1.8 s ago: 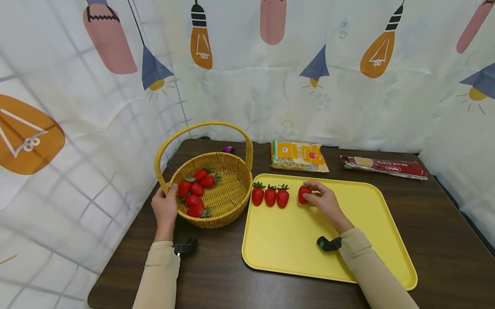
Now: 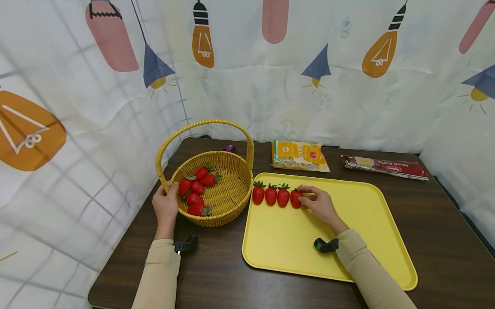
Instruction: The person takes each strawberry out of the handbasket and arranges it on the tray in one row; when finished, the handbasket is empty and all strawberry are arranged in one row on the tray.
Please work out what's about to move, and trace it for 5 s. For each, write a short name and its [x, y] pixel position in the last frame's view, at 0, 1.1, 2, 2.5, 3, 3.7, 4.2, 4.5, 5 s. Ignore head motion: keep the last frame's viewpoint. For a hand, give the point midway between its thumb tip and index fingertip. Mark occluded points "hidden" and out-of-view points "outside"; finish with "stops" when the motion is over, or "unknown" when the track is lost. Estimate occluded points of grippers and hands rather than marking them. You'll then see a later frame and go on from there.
red strawberry: [196, 210] [196, 210] [196, 210] [196, 210] [196, 212] [198, 212] [199, 209] [198, 204] [221, 194]
right hand: [292, 194] [263, 181] [195, 198] [191, 208] [190, 215] [196, 218] [190, 213] [189, 205] [211, 195]

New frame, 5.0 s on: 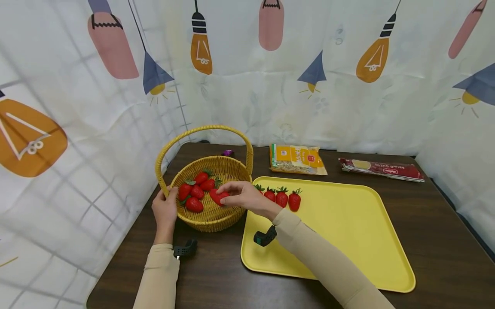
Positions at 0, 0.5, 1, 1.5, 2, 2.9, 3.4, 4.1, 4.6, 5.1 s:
red strawberry: [220, 197] [241, 197] [267, 203] [293, 196] [310, 192] [316, 196] [313, 204] [313, 202] [310, 202] [308, 202]
right hand: [210, 198] [233, 197] [259, 203] [289, 194] [306, 191] [315, 192] [309, 197] [308, 197] [305, 198] [303, 197]

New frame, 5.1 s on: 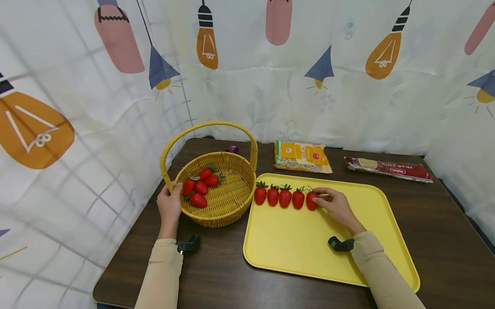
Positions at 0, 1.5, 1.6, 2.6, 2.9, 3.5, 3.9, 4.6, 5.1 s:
red strawberry: [198, 200] [198, 200] [198, 200] [198, 200] [198, 200] [198, 200] [198, 200] [194, 206] [198, 210]
right hand: [307, 196] [314, 186] [311, 186] [217, 186] [203, 189] [189, 193] [188, 196] [184, 203] [185, 211]

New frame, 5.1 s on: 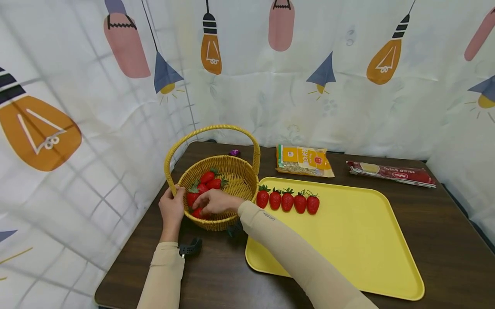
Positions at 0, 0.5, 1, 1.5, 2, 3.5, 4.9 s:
red strawberry: [200, 213] [202, 211] [213, 203] [244, 197] [282, 197] [335, 202] [326, 206]
right hand: [187, 214] [191, 211] [202, 202] [235, 193] [274, 192] [330, 196] [322, 202]

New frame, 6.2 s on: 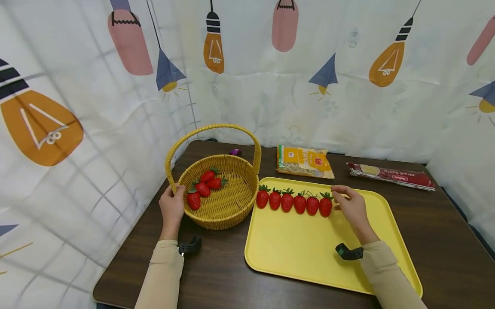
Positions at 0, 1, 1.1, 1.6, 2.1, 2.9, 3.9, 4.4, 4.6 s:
red strawberry: [193, 201] [193, 201] [193, 201] [193, 201] [193, 201] [192, 205] [195, 209] [198, 210] [203, 210]
right hand: [327, 190] [232, 187] [226, 189] [205, 192] [188, 196] [184, 203] [182, 213] [184, 213] [188, 212]

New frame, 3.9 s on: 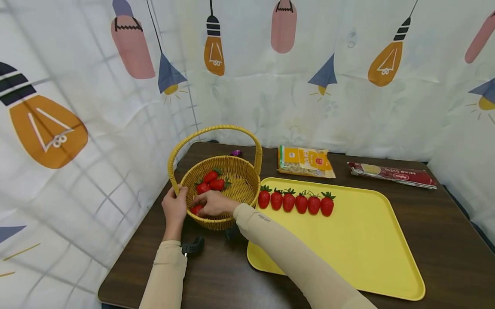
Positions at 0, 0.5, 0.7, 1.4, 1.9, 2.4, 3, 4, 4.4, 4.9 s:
red strawberry: [197, 209] [201, 210] [205, 210] [221, 199] [240, 196] [261, 199] [287, 199] [330, 196] [345, 198] [347, 205]
right hand: [184, 213] [187, 214] [190, 212] [209, 198] [231, 193] [251, 196] [278, 196] [326, 192] [341, 192] [342, 200]

